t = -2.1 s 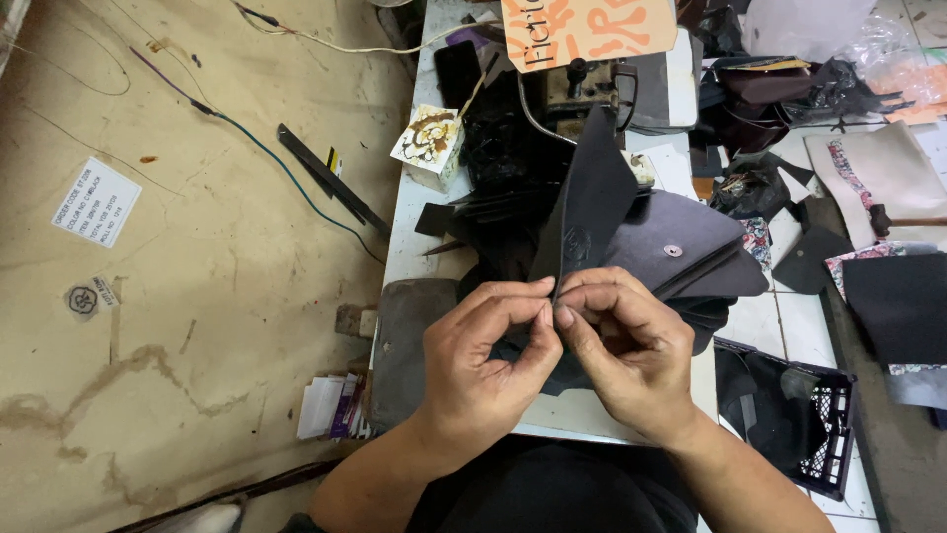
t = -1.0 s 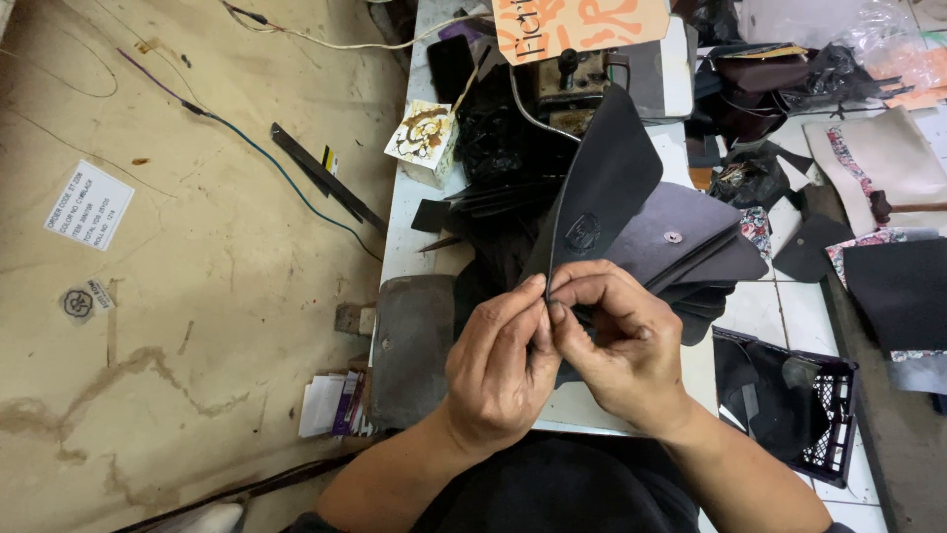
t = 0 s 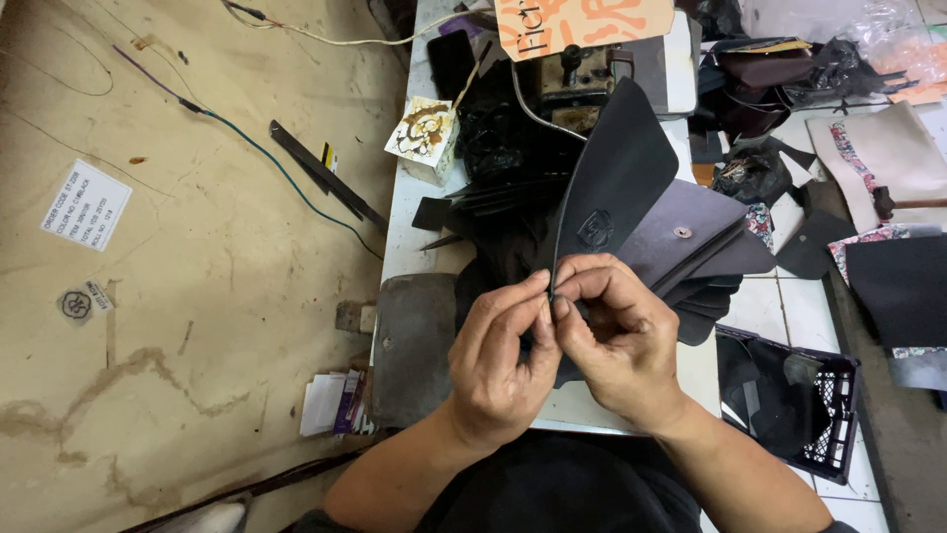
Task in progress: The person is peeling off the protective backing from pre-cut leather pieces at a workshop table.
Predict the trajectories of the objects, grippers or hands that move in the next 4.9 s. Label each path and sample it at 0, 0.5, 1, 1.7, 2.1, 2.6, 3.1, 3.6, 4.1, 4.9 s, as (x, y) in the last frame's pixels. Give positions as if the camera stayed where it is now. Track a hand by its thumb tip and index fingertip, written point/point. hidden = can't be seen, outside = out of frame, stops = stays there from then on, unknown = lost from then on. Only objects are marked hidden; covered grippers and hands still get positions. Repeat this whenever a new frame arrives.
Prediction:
black leather piece with embossed logo: (607, 210) (584, 211) (584, 214) (440, 248) (535, 235) (528, 234) (551, 229) (549, 229) (578, 223) (602, 228)
stack of dark leather flaps with snaps: (688, 240) (688, 240) (688, 240) (617, 243) (636, 254) stops
left hand: (548, 304)/(545, 297) (526, 305)/(529, 295) (504, 309)/(508, 298) (359, 281)/(366, 278) (485, 279)/(491, 273) (518, 321)/(522, 316) (518, 330)/(521, 330) (517, 327)/(522, 325) (538, 342)/(542, 338) (534, 343)/(540, 334)
right hand: (558, 301)/(557, 301) (533, 304)/(538, 304) (529, 309)/(524, 305) (687, 246)/(689, 210) (678, 262)/(688, 215) (534, 325)/(536, 304) (542, 329)/(546, 331) (547, 329)/(541, 320) (551, 335)/(550, 339) (552, 344)/(552, 343)

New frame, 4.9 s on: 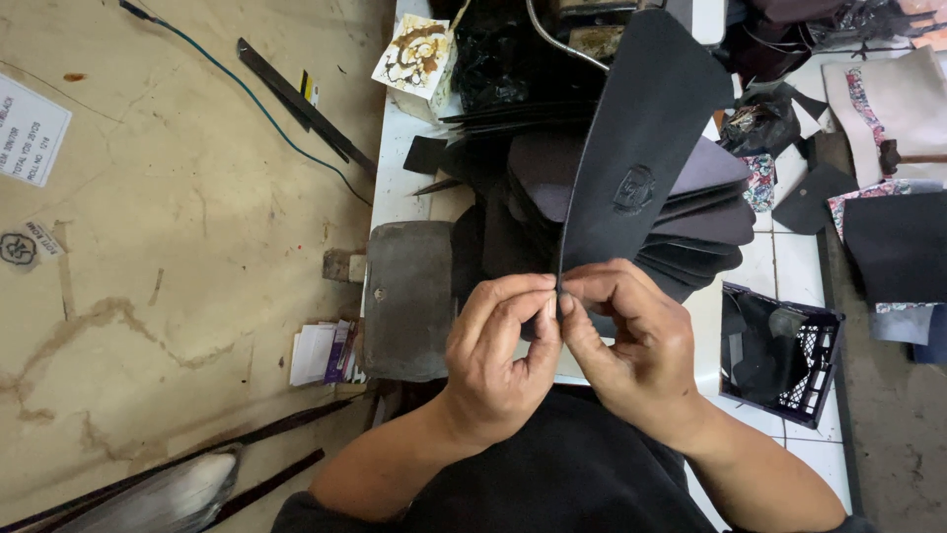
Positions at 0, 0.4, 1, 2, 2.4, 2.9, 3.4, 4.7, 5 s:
black leather piece with embossed logo: (632, 170) (635, 172) (618, 179) (611, 182) (611, 184) (612, 181) (621, 187) (616, 181) (616, 168)
left hand: (547, 301)/(553, 292) (548, 297)/(556, 290) (522, 293)/(532, 286) (515, 296)/(523, 295) (523, 295)/(529, 297) (521, 296)/(533, 291) (532, 299)/(541, 301) (546, 293)/(548, 301) (556, 282)/(563, 284)
right hand: (566, 302)/(565, 301) (566, 287)/(559, 287) (543, 292)/(536, 292) (537, 296)/(539, 299) (541, 297)/(543, 311) (537, 299)/(546, 311) (538, 308)/(557, 324) (572, 301)/(582, 309) (590, 280)/(595, 293)

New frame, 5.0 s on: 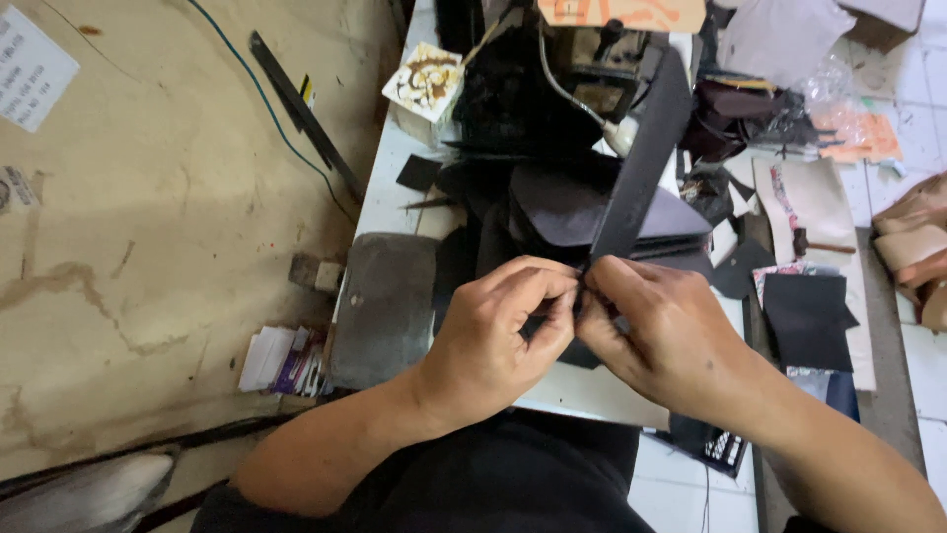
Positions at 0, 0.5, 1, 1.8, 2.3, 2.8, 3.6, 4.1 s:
black leather piece with embossed logo: (629, 200) (584, 183) (571, 206) (607, 205) (598, 209) (568, 209) (564, 230) (604, 233)
left hand: (570, 291)/(575, 294) (546, 297)/(544, 309) (546, 297)/(549, 299) (576, 306)/(574, 320) (581, 323)/(552, 350) (592, 333)/(566, 352) (605, 337)/(570, 358) (612, 337)/(593, 363)
right hand: (591, 297)/(593, 310) (556, 311)/(584, 316) (568, 299)/(594, 312) (596, 317)/(609, 334) (612, 333)/(636, 348) (595, 338)/(622, 334) (614, 367)/(642, 346) (623, 347)/(626, 376)

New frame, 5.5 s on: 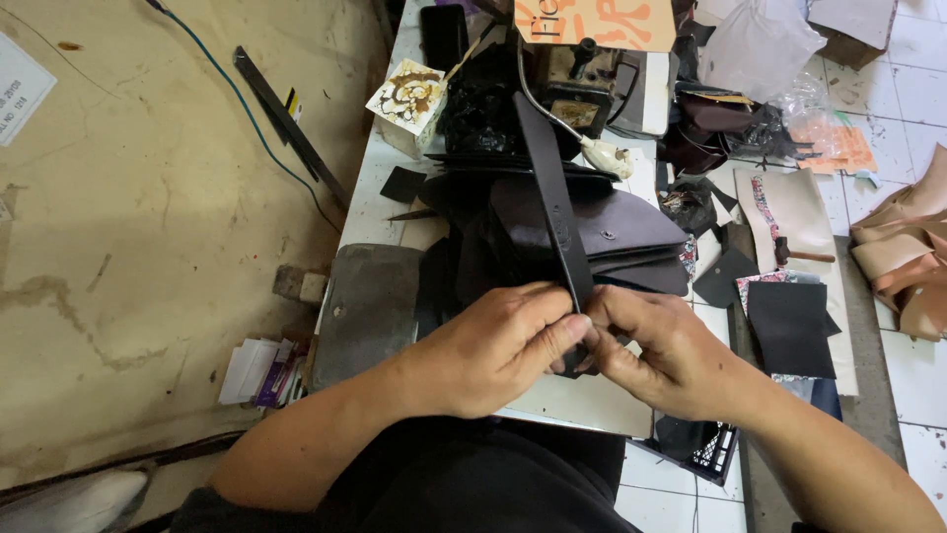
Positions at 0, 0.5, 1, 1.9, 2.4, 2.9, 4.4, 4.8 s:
black leather piece with embossed logo: (558, 230) (570, 233) (610, 253) (629, 278) hidden hidden hidden hidden
dark leather piece with metal snap: hidden hidden (631, 245) (659, 294) (601, 226) (576, 223) (580, 247) (587, 243)
left hand: (583, 318)/(564, 347) (586, 320)/(577, 347) (569, 296)/(578, 269) (565, 215)/(617, 211) (554, 249)/(557, 204) (539, 236)/(532, 247) (568, 263)/(559, 287) (571, 276)/(559, 301)
right hand: (583, 333)/(590, 352) (593, 319)/(601, 345) (616, 272)/(610, 293) (637, 256)/(631, 268) (581, 253)/(583, 250) (555, 248)/(566, 247) (578, 268)/(564, 259) (597, 269)/(583, 262)

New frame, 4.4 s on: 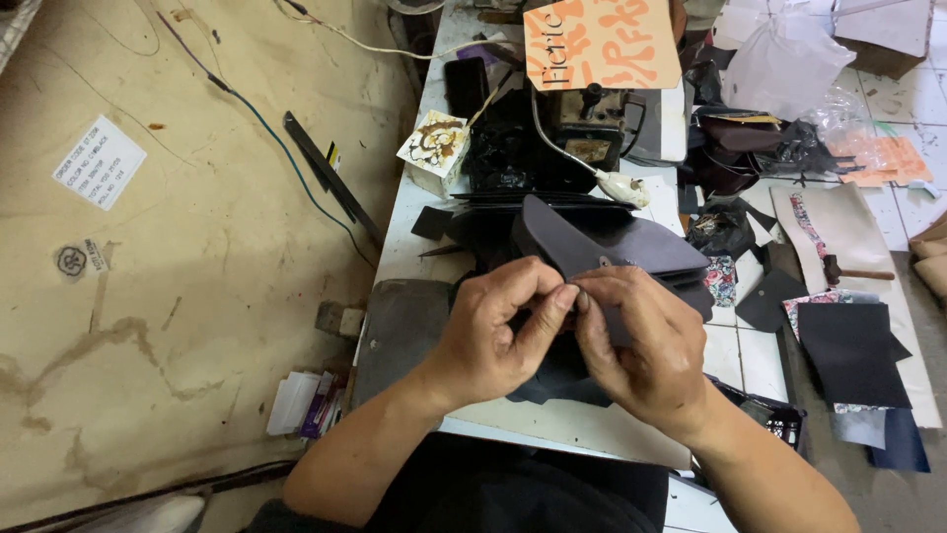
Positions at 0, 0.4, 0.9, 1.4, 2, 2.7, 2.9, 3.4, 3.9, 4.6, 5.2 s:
dark leather piece with metal snap: (584, 274) (591, 270) (606, 274) (606, 276) (628, 270) (615, 275) (615, 274) (619, 275) (621, 271) (618, 262) (620, 255)
left hand: (573, 289)/(567, 311) (577, 301)/(568, 325) (596, 319)/(577, 334) (607, 310)/(574, 338) (611, 333)/(575, 352) (611, 345)/(584, 357) (610, 342)/(588, 353) (610, 334)/(583, 351) (604, 341)/(580, 358) (619, 331)/(568, 355) (616, 337)/(589, 350)
right hand: (584, 293)/(570, 285) (602, 294)/(590, 288) (614, 305)/(605, 301) (631, 300)/(616, 301) (631, 324)/(628, 318) (630, 349)/(615, 317) (637, 344)/(615, 313) (637, 326)/(631, 321) (613, 339)/(613, 301) (659, 308)/(658, 322) (605, 331)/(613, 262)

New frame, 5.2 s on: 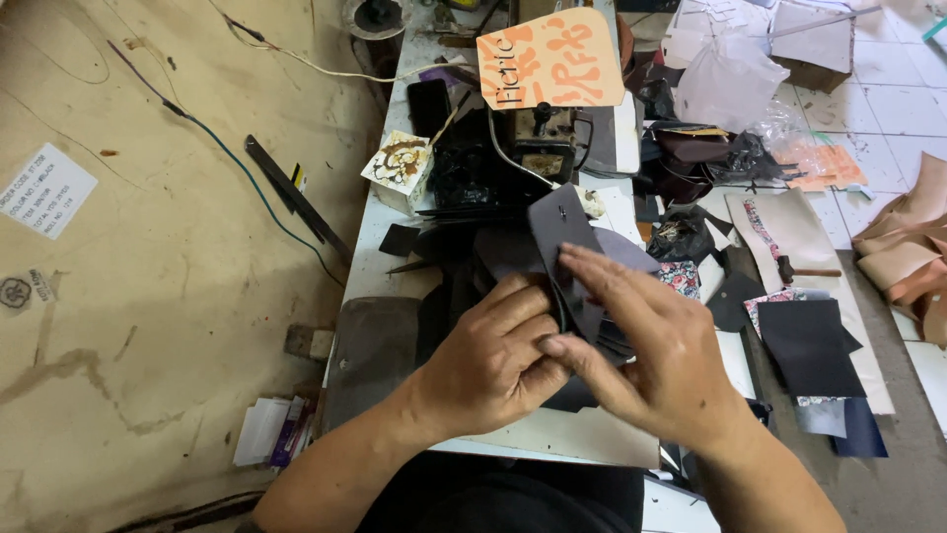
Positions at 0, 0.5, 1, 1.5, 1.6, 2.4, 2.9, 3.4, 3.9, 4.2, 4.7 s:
black leather piece with embossed logo: hidden hidden hidden (528, 305) (530, 305) (493, 315) (490, 328) (485, 317) (488, 309) (477, 302) (468, 317)
dark leather piece with metal snap: (571, 259) (557, 265) (563, 256) (589, 265) (595, 251) (585, 248) (543, 232) (704, 215) (588, 236) (590, 255) (714, 221)
left hand: (571, 337)/(547, 352) (542, 297)/(522, 317) (524, 299)/(497, 328) (512, 300)/(529, 261) (504, 301)/(518, 266) (448, 311)/(460, 302) (489, 301)/(488, 304) (425, 365)/(430, 375) (430, 359)/(453, 326) (418, 349)/(435, 320) (390, 292)/(380, 304)
right hand: (561, 333)/(566, 267) (564, 302)/(553, 298) (561, 293)/(546, 275) (591, 251)/(582, 261) (608, 244)/(594, 254) (616, 243)/(621, 283) (581, 304)/(561, 298) (831, 155)/(819, 160) (612, 270)/(633, 162) (582, 235)/(605, 235) (732, 174)/(742, 182)

